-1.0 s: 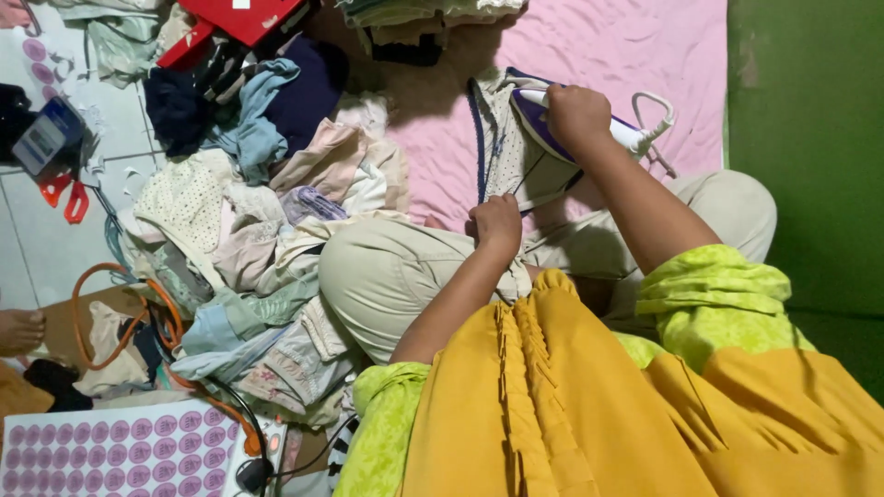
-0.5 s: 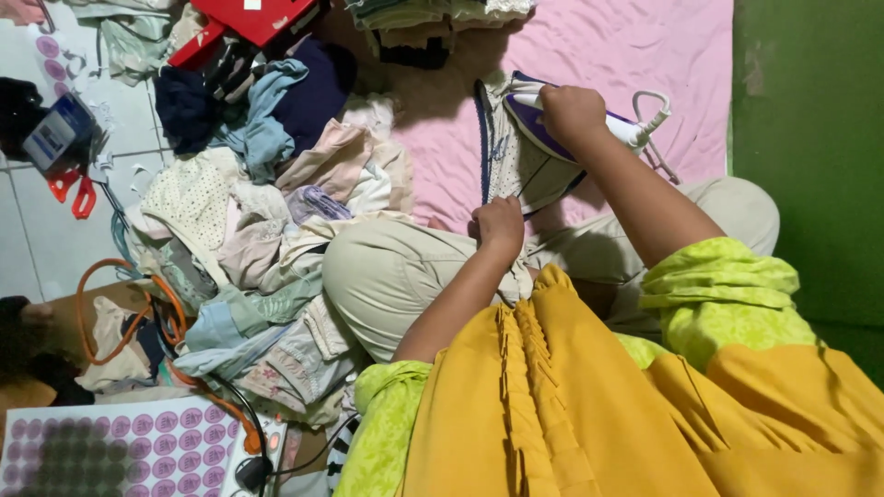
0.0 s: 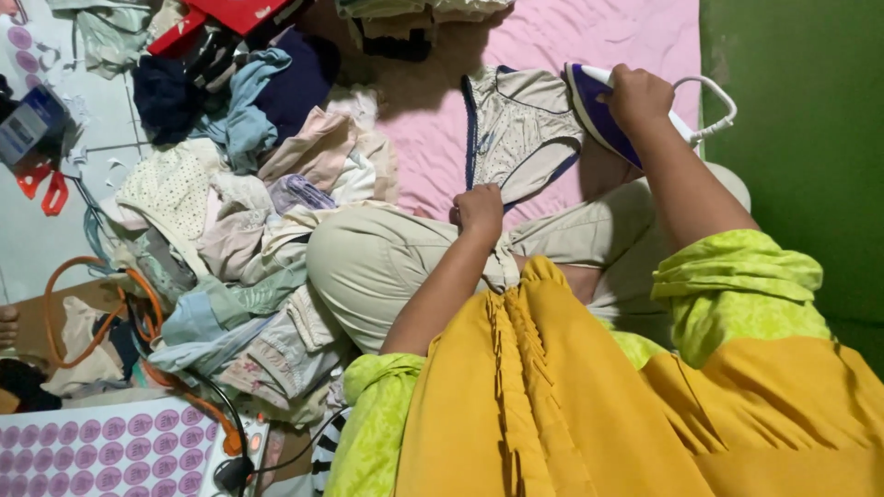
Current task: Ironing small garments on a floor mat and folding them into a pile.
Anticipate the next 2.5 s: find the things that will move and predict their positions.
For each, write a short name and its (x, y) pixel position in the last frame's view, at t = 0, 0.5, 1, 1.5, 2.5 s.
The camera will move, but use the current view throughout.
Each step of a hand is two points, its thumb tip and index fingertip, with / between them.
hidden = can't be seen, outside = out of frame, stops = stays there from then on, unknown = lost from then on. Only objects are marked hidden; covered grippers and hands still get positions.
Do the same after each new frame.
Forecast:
purple and white iron: (622, 113) (661, 82) (658, 116) (684, 172) (592, 137)
left hand: (490, 220)/(486, 191) (487, 219)/(486, 201) (489, 243)/(495, 233) (506, 267)/(491, 261) (490, 222)/(486, 202)
right hand: (599, 96)/(622, 80) (671, 74)/(707, 67) (656, 145)/(678, 130) (590, 382)/(579, 362) (604, 108)/(616, 83)

